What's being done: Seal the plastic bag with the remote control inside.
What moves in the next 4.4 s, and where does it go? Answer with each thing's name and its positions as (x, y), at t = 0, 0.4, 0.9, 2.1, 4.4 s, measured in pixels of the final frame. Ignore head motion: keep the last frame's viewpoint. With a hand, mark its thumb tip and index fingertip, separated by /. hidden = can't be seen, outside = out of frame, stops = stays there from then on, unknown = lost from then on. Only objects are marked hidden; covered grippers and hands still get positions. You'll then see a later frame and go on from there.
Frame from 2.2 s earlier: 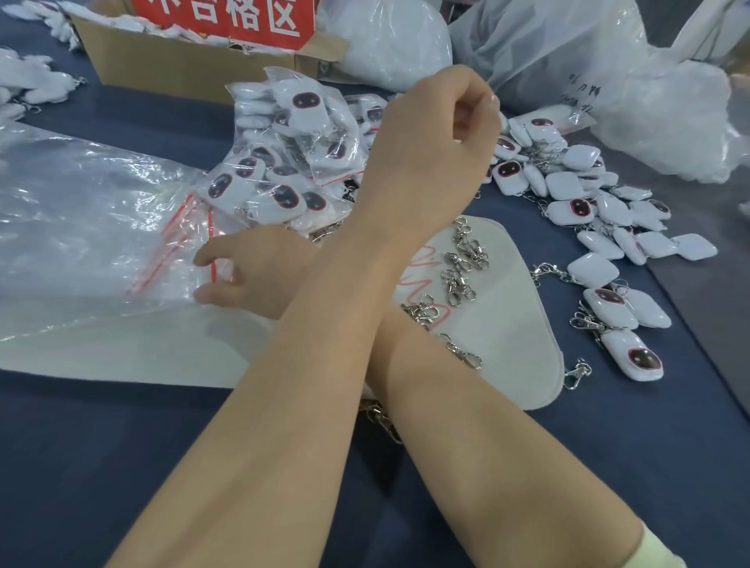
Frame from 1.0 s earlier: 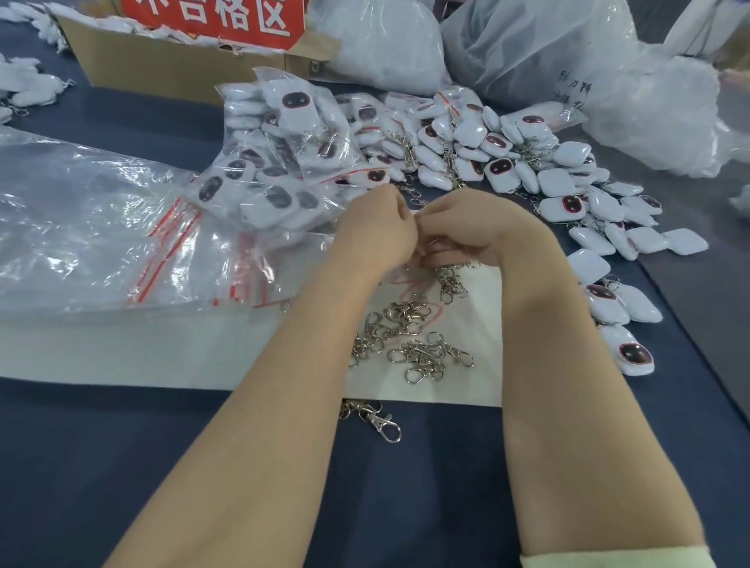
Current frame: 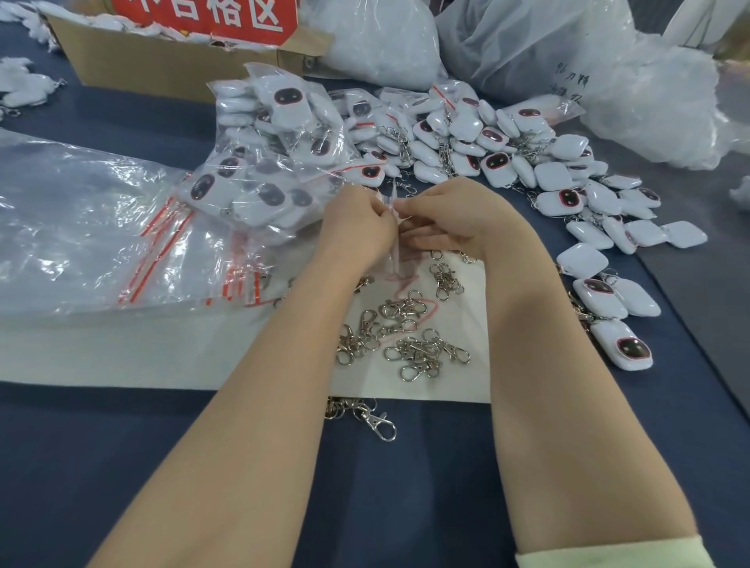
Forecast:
clear zip bag with red seal: (307, 237) (308, 232) (304, 235) (312, 240) (446, 205)
bunch of white keychain remotes: (551, 178) (551, 178) (551, 178) (557, 184) (509, 195)
left hand: (382, 208)/(392, 224) (393, 204)/(400, 217) (396, 209)/(389, 212) (408, 221)/(386, 232) (462, 132)/(444, 150)
right hand: (391, 207)/(395, 217) (397, 199)/(396, 207) (394, 208)/(396, 212) (506, 214)/(511, 219) (487, 131)/(488, 133)

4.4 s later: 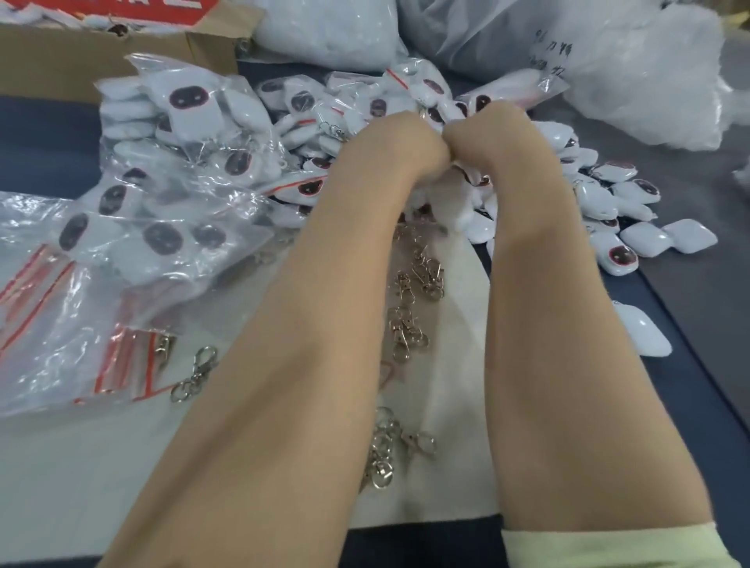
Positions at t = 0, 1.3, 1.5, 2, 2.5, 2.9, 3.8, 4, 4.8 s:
clear zip bag with red seal: (410, 217) (350, 325) (355, 313) (358, 313) (357, 309) (354, 308) (361, 307) stops
white keychain remote control: hidden hidden hidden (405, 221) (422, 178) (348, 214) (372, 198) stops
bunch of white keychain remotes: (483, 205) (505, 260) (509, 260) (522, 262) stops
left hand: (422, 129)/(404, 150) (347, 219)/(344, 199) (346, 247)/(347, 238) (376, 253)/(334, 220) (351, 249)/(332, 237) (322, 248)/(312, 225) (345, 242)/(328, 227) stops
right hand: (453, 124)/(456, 126) (373, 222)/(391, 191) (393, 230)/(407, 188) (401, 230)/(430, 204) (403, 195)/(433, 152) (334, 208)/(330, 204) (351, 189)/(352, 194) (367, 186)/(358, 190) (354, 186)/(351, 192)

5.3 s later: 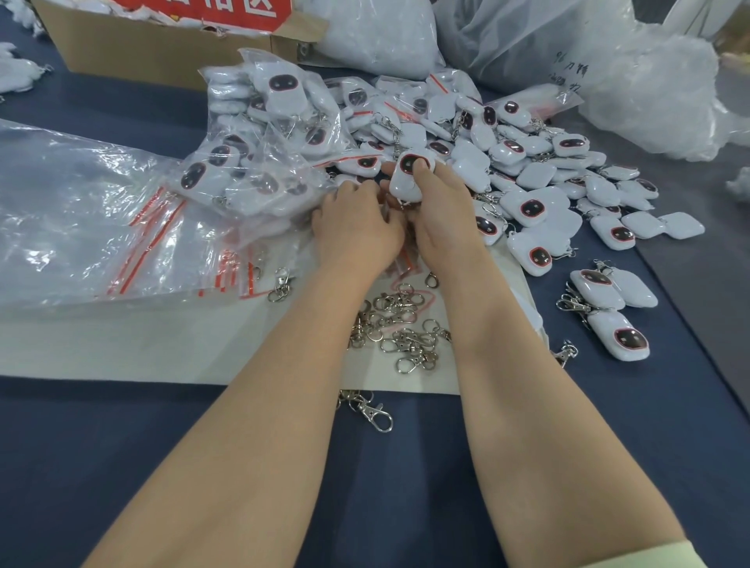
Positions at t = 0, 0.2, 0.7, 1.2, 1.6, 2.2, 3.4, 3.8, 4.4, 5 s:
right hand: (410, 167)/(395, 164) (407, 170)/(395, 163) (403, 181)/(396, 165) (409, 156)/(404, 165) (409, 155)/(398, 164) (419, 152)/(399, 164) (398, 163)/(393, 170) (396, 163)/(392, 170) (390, 164)/(387, 169) (405, 164)/(388, 167)

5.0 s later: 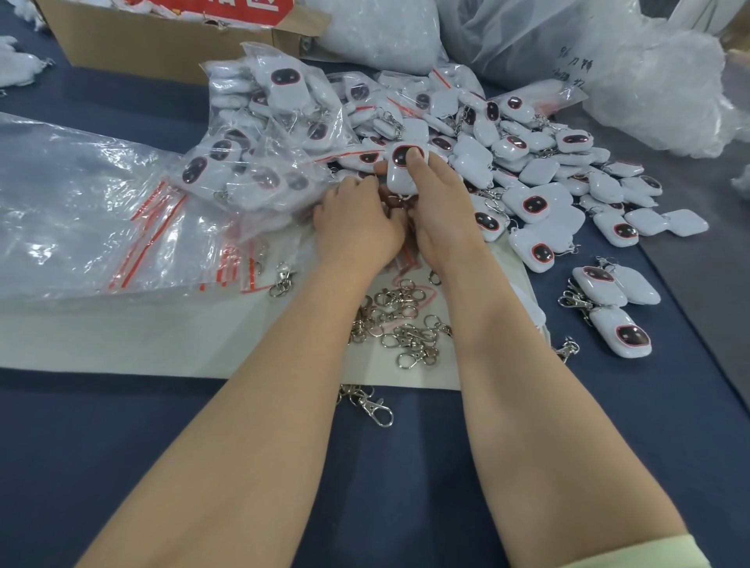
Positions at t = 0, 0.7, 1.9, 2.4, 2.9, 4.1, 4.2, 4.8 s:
clear zip bag with red seal: (402, 260) (401, 258) (301, 217) (390, 232) (397, 257) (402, 261) (401, 261) (384, 248)
white keychain remote control: (405, 167) (414, 161) outside hidden hidden hidden hidden hidden
white keychain remote control: hidden hidden hidden hidden (422, 170) (410, 158) (411, 158) (426, 144)
left hand: (392, 206)/(378, 196) (391, 200)/(377, 199) (217, 27)/(239, 31) (357, 120)/(356, 117) (399, 198)/(382, 192) (400, 205)/(382, 203) (400, 205)/(382, 204) (394, 217)/(376, 214)
right hand: (406, 158)/(388, 161) (398, 169)/(397, 160) outside (403, 138)/(384, 117) (424, 181)/(437, 168) (415, 151)/(400, 151) (410, 159)/(400, 152) (417, 142)/(418, 147)

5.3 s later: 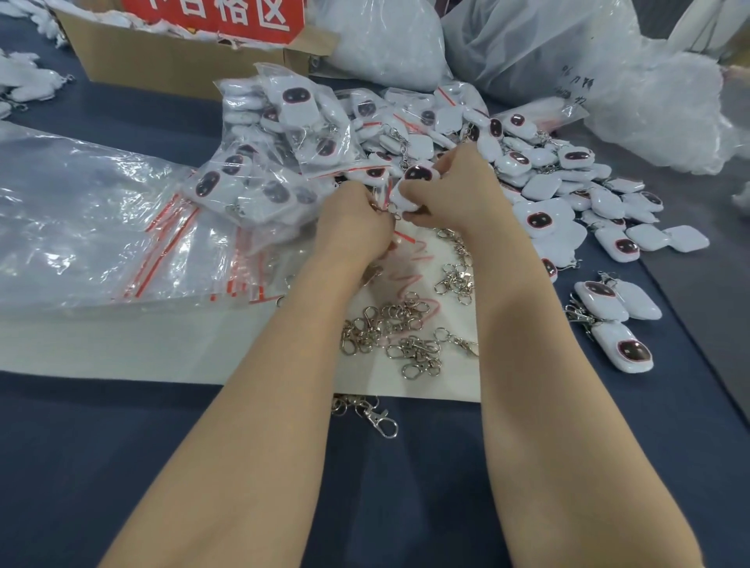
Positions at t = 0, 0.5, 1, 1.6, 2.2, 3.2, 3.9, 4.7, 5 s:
clear zip bag with red seal: (375, 252) (382, 240) (407, 261) (405, 261) (407, 262) (406, 265) (408, 266) (402, 257) (385, 240)
white keychain remote control: hidden hidden (483, 234) (469, 224) (478, 175) (436, 179) (430, 181) (443, 155) (410, 179)
left hand: (378, 211)/(381, 214) (392, 172)/(387, 176) (414, 213)/(397, 198) (410, 214)/(395, 203) (409, 213)/(394, 204) (410, 214)/(393, 215) (410, 212)/(396, 211) (408, 207)/(395, 218) (387, 181)/(386, 193)
right hand: (409, 186)/(431, 169) (411, 205)/(394, 213) (458, 221)/(461, 203) (474, 225)/(451, 205) (453, 164)/(473, 182) (424, 172)/(423, 173) (433, 175)/(418, 172) (439, 151)/(439, 151) (405, 170)/(426, 170)

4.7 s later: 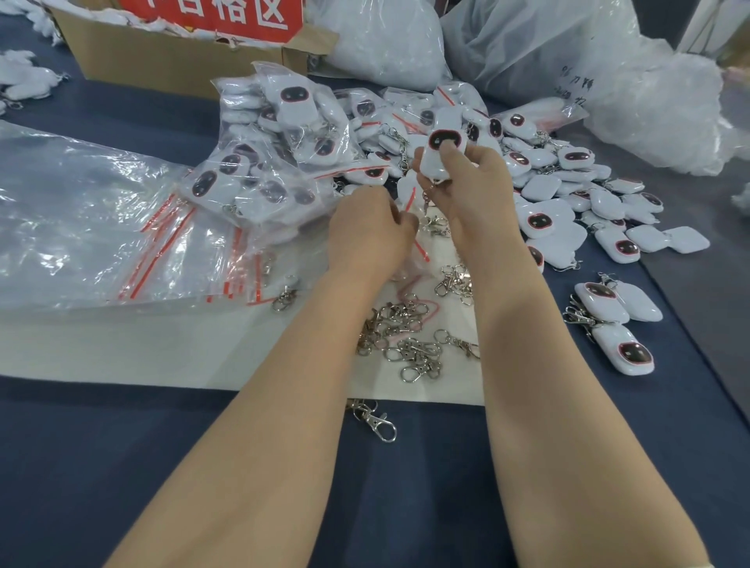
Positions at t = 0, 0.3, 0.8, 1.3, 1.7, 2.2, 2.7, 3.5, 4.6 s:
clear zip bag with red seal: (401, 258) (383, 240) (378, 240) (400, 258) (400, 260) (400, 260) (404, 262) (405, 263) (392, 235)
white keychain remote control: (442, 155) (408, 179) hidden hidden hidden hidden hidden hidden hidden
white keychain remote control: hidden hidden hidden (461, 198) (460, 187) (441, 182) (431, 187) (440, 180) hidden
left hand: (407, 206)/(394, 218) (385, 180)/(384, 192) (390, 159)/(386, 172) (410, 203)/(397, 208) (409, 205)/(398, 208) (411, 205)/(396, 206) (412, 203)/(397, 209) (414, 203)/(399, 208) (399, 161)/(399, 179)
right hand: (439, 150)/(438, 150) (404, 169)/(425, 170) (390, 217)/(364, 197) (467, 213)/(484, 170) (471, 200)/(480, 182) (444, 169)/(442, 170) (417, 182)/(422, 177) (435, 178)/(431, 165) (405, 181)/(390, 183)

